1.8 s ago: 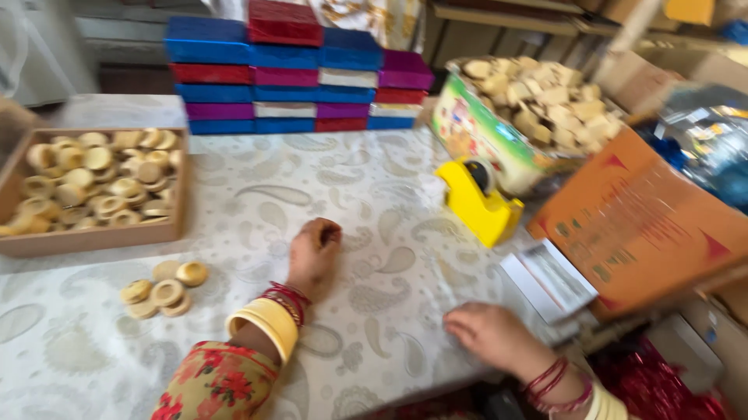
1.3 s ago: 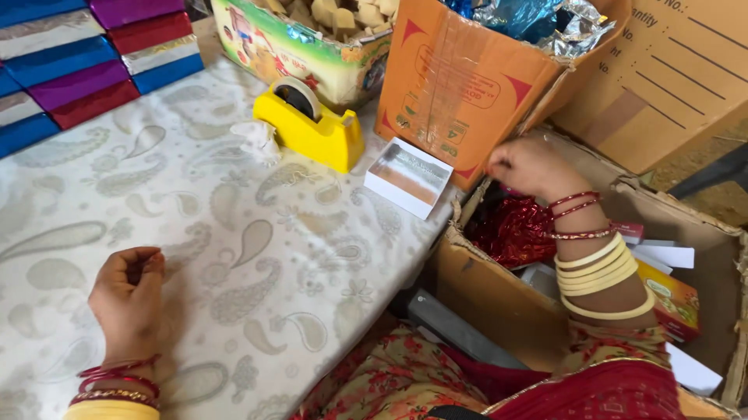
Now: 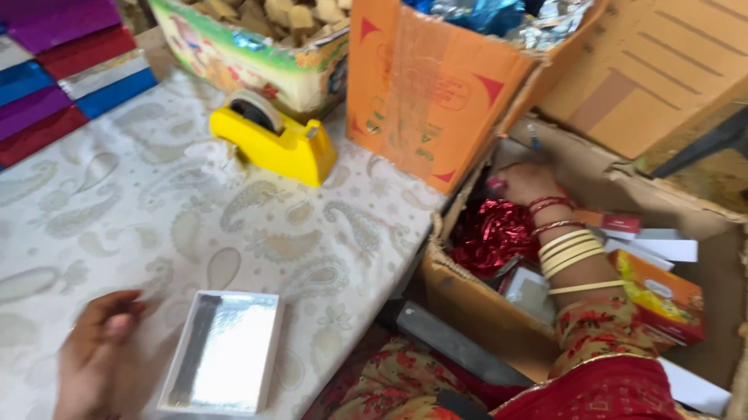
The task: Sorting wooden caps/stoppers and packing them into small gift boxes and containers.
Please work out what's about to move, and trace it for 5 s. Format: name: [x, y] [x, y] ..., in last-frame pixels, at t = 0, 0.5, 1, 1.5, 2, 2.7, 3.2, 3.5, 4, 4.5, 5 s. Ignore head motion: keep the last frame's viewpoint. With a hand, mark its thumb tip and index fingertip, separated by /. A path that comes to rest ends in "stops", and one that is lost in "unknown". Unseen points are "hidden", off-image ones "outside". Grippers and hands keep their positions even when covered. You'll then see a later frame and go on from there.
white box base with silver lining: [222, 352] [222, 352] [138, 344] [110, 388] [67, 376] [181, 321] [182, 330] [183, 307] [176, 297] [132, 346] [122, 350]
floral printed box lid with pink sides: hidden hidden [208, 247] [226, 219] stops
crumpled white cloth: [216, 162] [216, 162] [216, 162] [190, 181] [160, 201] hidden hidden hidden hidden hidden hidden
left hand: [124, 318]/[132, 298] [127, 328]/[114, 304] [86, 342]/[54, 342] [46, 386]/[26, 369] [33, 387]/outside [192, 393]/[116, 301] [176, 383]/[132, 349] [157, 364]/[132, 348] [205, 366]/[93, 308] [176, 380]/[66, 350] [160, 391]/[76, 325]
right hand: [498, 190]/[494, 182] [359, 183]/[352, 173] [214, 294]/[207, 275] [146, 227]/[128, 222] [155, 195]/[124, 185] [180, 305]/[155, 310] [181, 315]/[176, 326] [191, 314]/[174, 313] [166, 337]/[153, 334] [148, 339]/[116, 333] [153, 381]/[111, 379]

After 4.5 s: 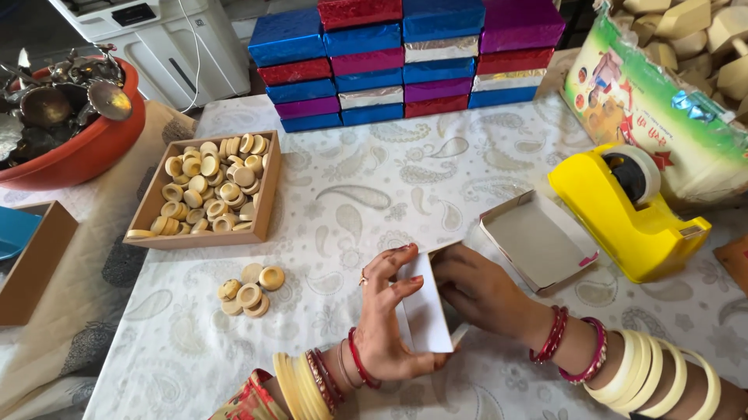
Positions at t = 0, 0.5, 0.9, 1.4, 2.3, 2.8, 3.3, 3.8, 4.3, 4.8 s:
white box base with silver lining: [432, 299] [421, 290] [423, 282] [421, 282] [430, 290] [404, 279] [422, 280] [401, 267] [397, 246] [418, 270]
crumpled white cloth: hidden hidden hidden hidden [449, 304] [434, 324] [448, 306] [459, 291] [458, 268] [468, 241]
left hand: [442, 353]/[419, 280] [430, 352]/[415, 254] [421, 334]/[419, 236] [420, 332]/[412, 242] [424, 357]/[423, 253] [387, 301]/[397, 225] [423, 344]/[418, 252] [388, 298]/[384, 225] [395, 268]/[395, 253] [366, 247]/[380, 243]
right hand: [441, 300]/[430, 281] [423, 333]/[406, 309] [440, 304]/[437, 292] [432, 310]/[418, 290] [442, 338]/[442, 296] [435, 326]/[413, 293] [442, 321]/[420, 305] [458, 301]/[449, 295] [464, 272]/[453, 253] [469, 241]/[469, 227]

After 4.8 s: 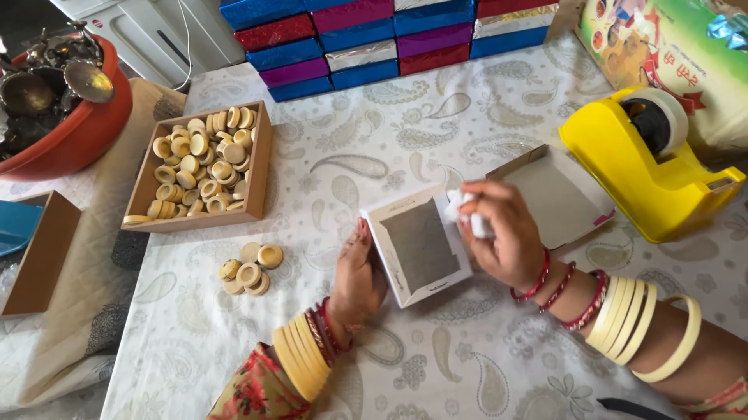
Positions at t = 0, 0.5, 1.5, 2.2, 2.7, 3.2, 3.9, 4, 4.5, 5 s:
white box base with silver lining: [417, 244] [424, 249] [410, 242] [430, 253] [426, 252] [434, 257] [436, 259] [437, 259] [415, 239] [443, 250]
crumpled white cloth: [465, 213] [404, 269] [417, 283] [404, 261] [432, 267] [456, 227] [445, 234] [433, 239] [464, 215] [415, 277]
left hand: [363, 222]/[378, 217] [374, 221]/[398, 212] [354, 217]/[371, 212] [378, 233]/[395, 235] [372, 229]/[393, 227] [381, 237]/[403, 233] [388, 241]/[410, 234] [388, 241]/[410, 233] [369, 230]/[387, 225] [429, 302]/[431, 272]
right hand: [470, 213]/[468, 198] [416, 276]/[401, 247] [430, 291]/[420, 280] [419, 276]/[400, 257] [452, 293]/[433, 286] [433, 264]/[440, 242] [449, 246]/[436, 243] [424, 261]/[410, 261] [471, 236]/[465, 228] [449, 296]/[417, 291]

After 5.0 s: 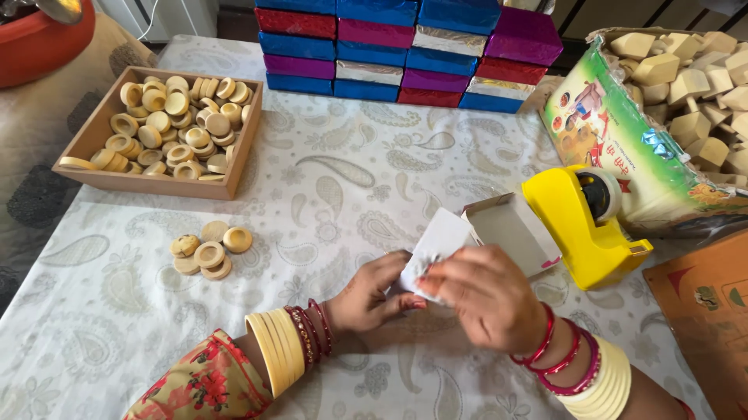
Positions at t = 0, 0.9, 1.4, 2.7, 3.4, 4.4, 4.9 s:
white box base with silver lining: [437, 254] [438, 256] [435, 246] [453, 251] [426, 251] [412, 259] [386, 253]
crumpled white cloth: [422, 271] [447, 257] [465, 226] [423, 294] [494, 207] [446, 271] [378, 296]
left hand: [417, 301]/[421, 274] [417, 336]/[443, 267] [426, 315]/[428, 279] [426, 327]/[440, 290] [403, 291]/[412, 264] [394, 291]/[374, 204] [356, 229]/[373, 201]
right hand: [449, 293]/[424, 284] [467, 256]/[446, 254] [469, 251]/[454, 241] [438, 314]/[426, 308] [500, 211]/[492, 194] [436, 276]/[431, 255] [400, 316]/[380, 295]

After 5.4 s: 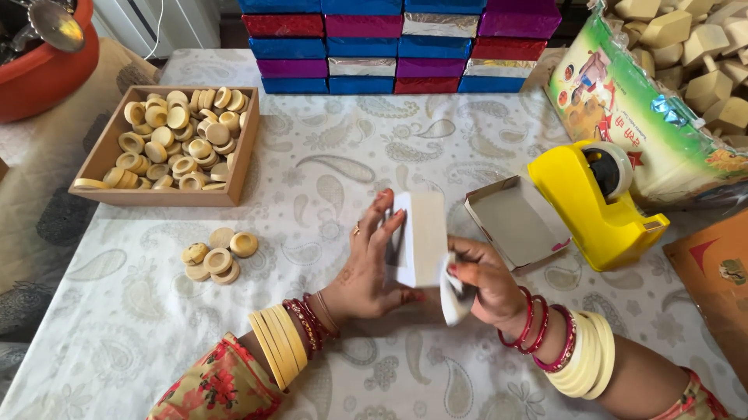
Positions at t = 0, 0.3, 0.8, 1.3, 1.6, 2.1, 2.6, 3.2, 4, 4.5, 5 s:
white box base with silver lining: [418, 239] [419, 275] [434, 257] [430, 241] [435, 235] [357, 185] [329, 177] [325, 186] stops
floral printed box lid with pink sides: [518, 222] [518, 222] [518, 222] [518, 222] [518, 222] [518, 222] [494, 222] [423, 279] [437, 283] [416, 262] [410, 263]
crumpled white cloth: [452, 289] [431, 339] hidden hidden hidden [467, 207] [496, 225] [470, 245] [425, 280] [415, 250] [438, 263]
left hand: [420, 304]/[397, 214] [411, 312]/[402, 215] [419, 291]/[425, 255] [422, 279]/[413, 238] [420, 281]/[417, 228] [341, 192]/[346, 184] [311, 177]/[287, 168] [379, 270]/[427, 241] [377, 242]/[434, 221] [365, 248]/[403, 209] [381, 269]/[408, 226]
right hand: [452, 263]/[428, 245] [440, 318]/[411, 311] [428, 288]/[428, 278] [443, 245]/[438, 223] [431, 275]/[421, 257] [473, 209]/[474, 194] [477, 234]/[487, 215] [428, 314]/[406, 290] [425, 323]/[412, 313] [443, 271]/[426, 248] [451, 278]/[441, 263]

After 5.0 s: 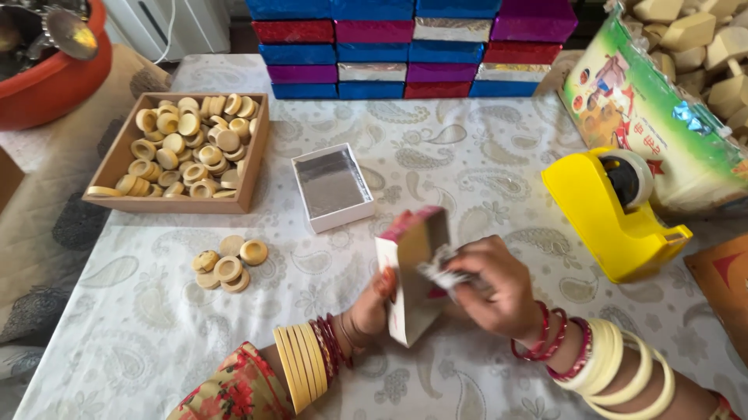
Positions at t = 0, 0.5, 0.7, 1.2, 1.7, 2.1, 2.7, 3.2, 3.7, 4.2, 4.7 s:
floral printed box lid with pink sides: [414, 273] [430, 261] [413, 271] [385, 285] [368, 293] [368, 297] [376, 293] [386, 316] [384, 288] [372, 261] [367, 244]
crumpled white cloth: [444, 271] [507, 224] [426, 262] [433, 234] [476, 276] [397, 265] [479, 246] [439, 252] [479, 218] [475, 225] [438, 251]
left hand: [385, 276]/[414, 232] [445, 343]/[428, 232] [411, 338]/[404, 228] [399, 330]/[398, 225] [395, 328]/[399, 226] [398, 325]/[399, 226] [397, 325]/[401, 230] [405, 332]/[420, 238] [402, 313]/[394, 215] [411, 303]/[384, 224] [393, 270]/[381, 228]
right hand: [457, 286]/[447, 270] [539, 225]/[537, 204] [456, 264]/[442, 252] [448, 246]/[441, 239] [471, 284]/[459, 276] [409, 271]/[401, 262] [496, 264]/[479, 262] [448, 254]/[432, 243] [486, 230]/[479, 221] [478, 234]/[471, 223] [442, 263]/[441, 248]

